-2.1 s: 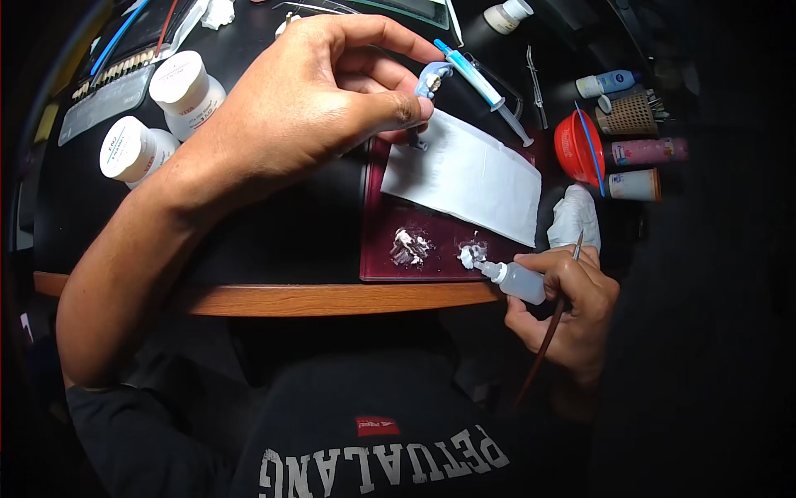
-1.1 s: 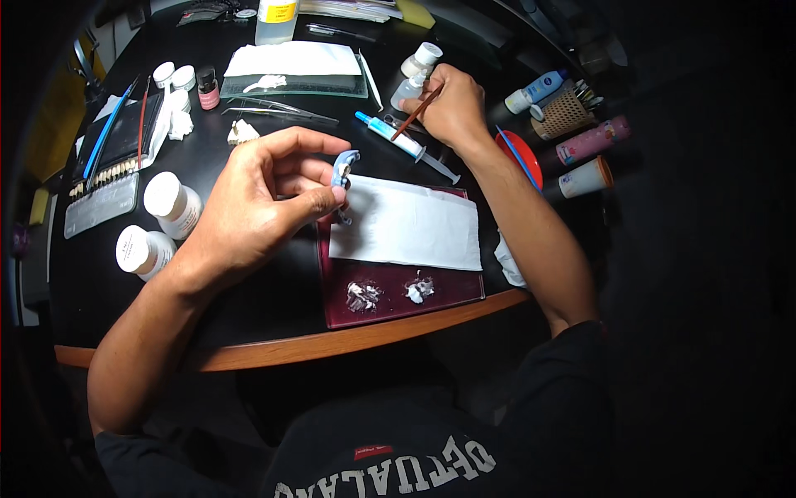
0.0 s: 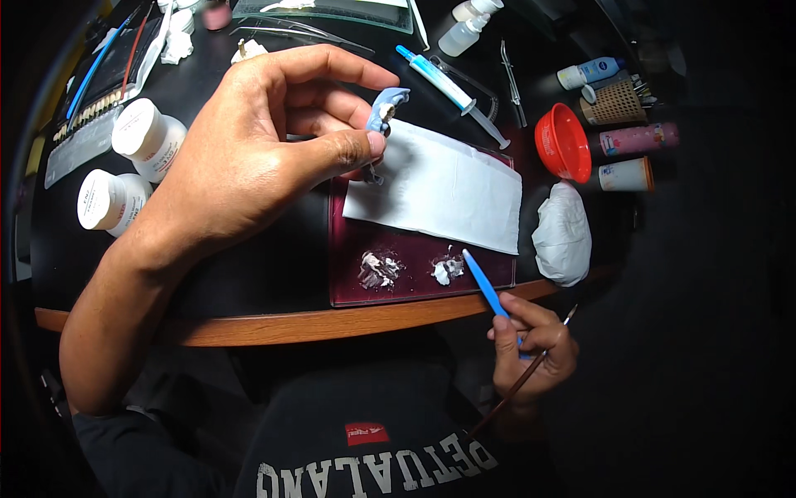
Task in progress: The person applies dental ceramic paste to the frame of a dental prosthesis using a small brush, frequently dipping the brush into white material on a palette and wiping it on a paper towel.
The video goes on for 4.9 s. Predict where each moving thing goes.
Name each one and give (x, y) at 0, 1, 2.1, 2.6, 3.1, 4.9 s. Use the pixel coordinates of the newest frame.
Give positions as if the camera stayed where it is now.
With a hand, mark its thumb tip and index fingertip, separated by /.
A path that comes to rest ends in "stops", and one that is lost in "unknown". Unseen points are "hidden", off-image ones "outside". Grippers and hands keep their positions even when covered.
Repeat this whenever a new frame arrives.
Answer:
blue dental model with prosthesis frame: (378, 124) (366, 113) (365, 118) (372, 117) (377, 122) (376, 126)
blue plastic mixing spatula: (490, 296) (590, 166) (586, 245) (560, 278) (474, 312) (469, 315)
small brush with reddish-brown handle: (525, 375) (593, 214) (607, 310) (548, 367) (499, 383) (493, 386)
right hand: (498, 315)/(523, 339) (595, 164)/(610, 186) (592, 255)/(598, 273) (565, 292)/(567, 315) (479, 330)/(504, 353) (471, 330)/(497, 359)

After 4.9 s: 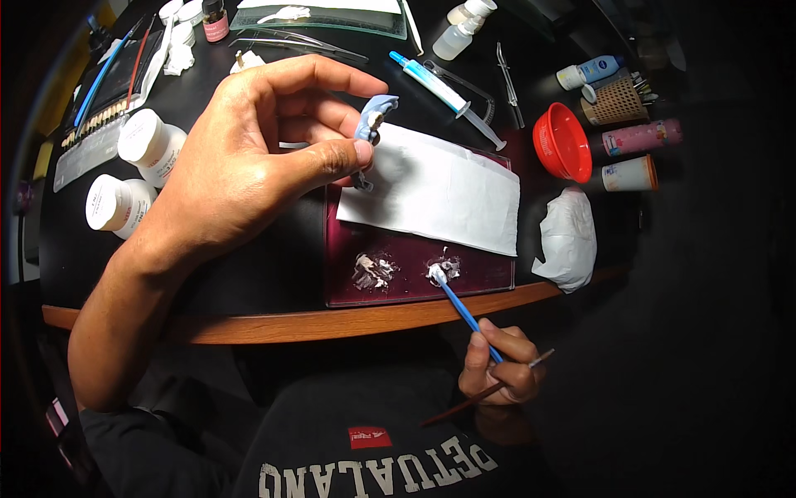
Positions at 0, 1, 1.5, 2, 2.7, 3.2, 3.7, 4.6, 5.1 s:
blue plastic mixing spatula: (468, 317) (473, 311) (469, 309) (481, 306) (470, 314) (475, 315) (472, 311) (481, 309) (473, 312)
small brush with reddish-brown handle: (493, 390) (503, 388) (499, 386) (507, 383) (492, 388) stops
right hand: (471, 334)/(497, 363) (483, 326)/(503, 349) (482, 328)/(500, 352) (488, 324)/(505, 348) (474, 331)/(496, 362) stops

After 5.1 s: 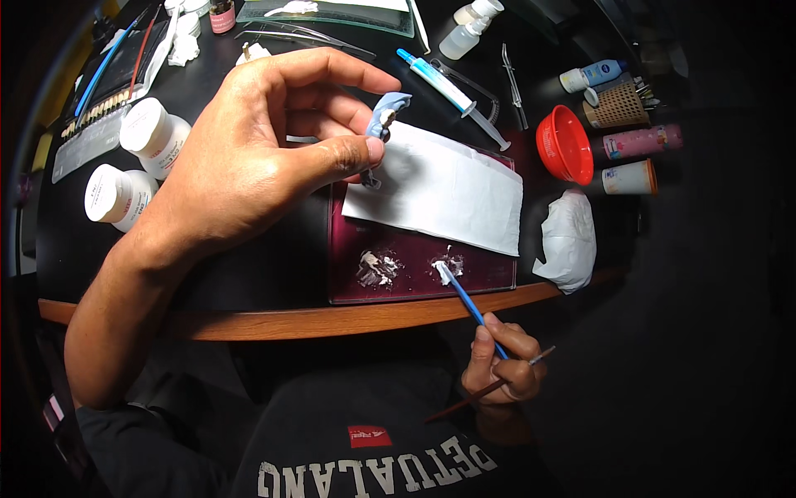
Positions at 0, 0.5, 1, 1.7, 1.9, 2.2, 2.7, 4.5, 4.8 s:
blue plastic mixing spatula: (474, 311) (476, 310) (475, 309) (482, 313) (476, 308) (476, 307) (483, 305) (589, 167) (608, 174)
small brush with reddish-brown handle: (495, 386) (496, 382) (497, 384) (500, 388) (497, 384) (497, 384) (499, 384) (630, 222) (641, 240)
right hand: (480, 327)/(500, 359) (480, 325)/(502, 361) (478, 326)/(500, 361) (479, 326)/(502, 361) (481, 324)/(502, 359) (481, 325)/(502, 358) (488, 324)/(505, 360) (602, 173)/(619, 193) (619, 186)/(632, 208)

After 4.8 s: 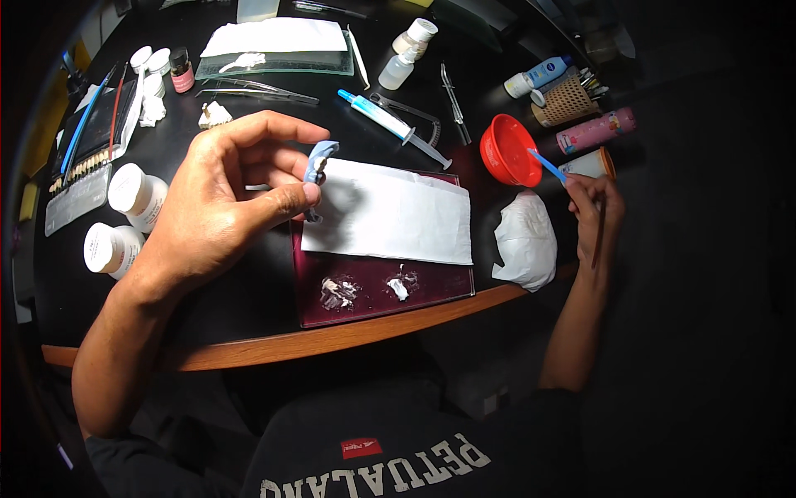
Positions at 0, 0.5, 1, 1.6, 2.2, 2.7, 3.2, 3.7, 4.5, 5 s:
blue dental model with prosthesis frame: (313, 173) (308, 163) (311, 165) (304, 158) (315, 169) (312, 170) (308, 158) (315, 169) (317, 175) (319, 167)
blue plastic mixing spatula: (556, 172) (565, 254) (572, 269) (529, 134) (524, 144) stops
small brush with reddish-brown handle: (601, 228) (573, 324) hidden hidden (604, 201) (568, 163) (587, 219) (591, 252) (452, 369) (467, 346)
left hand: (319, 196)/(321, 141) (312, 182)/(311, 134) (314, 182)/(315, 133) (303, 177)/(311, 131) (316, 190)/(326, 138) (313, 191)/(322, 141) (309, 181)/(315, 127) (315, 194)/(325, 141) (322, 198)/(326, 147) (320, 183)/(326, 130)
right hand: (571, 180)/(587, 199) (571, 265)/(577, 282) (581, 274)/(585, 285) (544, 140)/(557, 154) (570, 157)/(559, 154) (536, 159)/(530, 159) (576, 213)/(579, 213) (591, 244)/(586, 235) outside/(447, 419) outside/(495, 437)

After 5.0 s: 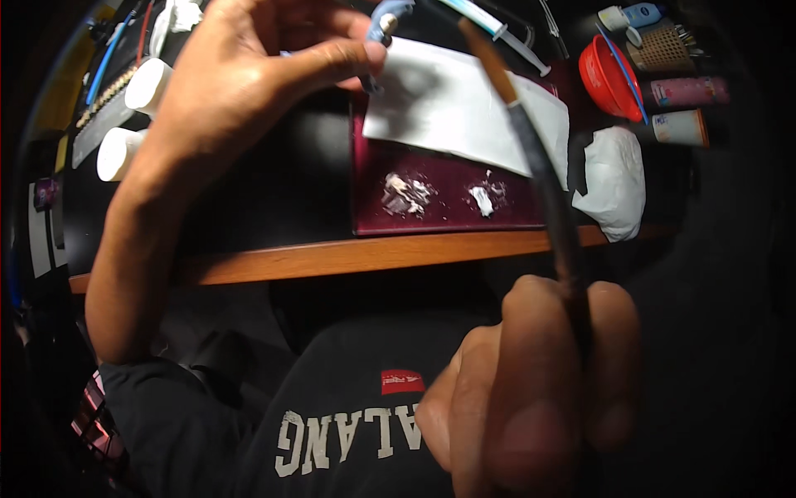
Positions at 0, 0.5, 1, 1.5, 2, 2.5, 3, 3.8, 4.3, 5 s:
blue dental model with prosthesis frame: (379, 35) (365, 33) (358, 19) (369, 26) (395, 90) (406, 93) (396, 97) stops
small brush with reddish-brown handle: (572, 286) (577, 208) (598, 217) (660, 228) (662, 244) hidden hidden hidden hidden (472, 365)
left hand: (380, 53)/(389, 3) (368, 56)/(372, 2) (360, 47)/outside (368, 48)/(381, 5) (372, 110)/(380, 99) (361, 106)/(374, 89) (322, 81)/(337, 49) (339, 97)/(366, 73) (270, 167)/(287, 178) (345, 402)/(341, 294)
right hand: outside/(620, 464) (594, 227)/(582, 166) (599, 194)/(567, 172) (623, 172)/(631, 162) (638, 207)/(643, 199) (757, 179)/(730, 155) unknown

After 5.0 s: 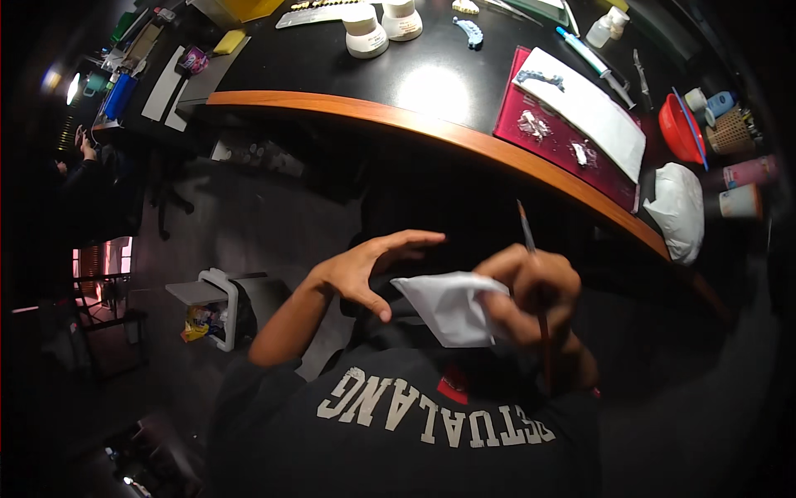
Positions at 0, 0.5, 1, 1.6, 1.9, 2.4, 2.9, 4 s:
small brush with reddish-brown handle: (541, 305) hidden hidden hidden hidden (677, 228) (700, 216) (691, 190)
loose white tissue sheet: (453, 306) (463, 266) (457, 270) (452, 269) (447, 258) (380, 221) (359, 224) (322, 247)
left hand: (388, 325)/(436, 233) (343, 339)/(340, 340) (333, 415)/(328, 414) (347, 308)/(348, 305) (434, 269)/(432, 252) (365, 231)/(367, 212) (347, 231)/(349, 214) (314, 238)/(318, 228)
right hand: (484, 293)/(519, 301) (468, 229)/(470, 223) (461, 242)/(460, 234) (457, 222)/(451, 220) (451, 235)/(451, 229) (643, 282)/(646, 258) (706, 246)/(702, 238) (530, 392)/(529, 394)

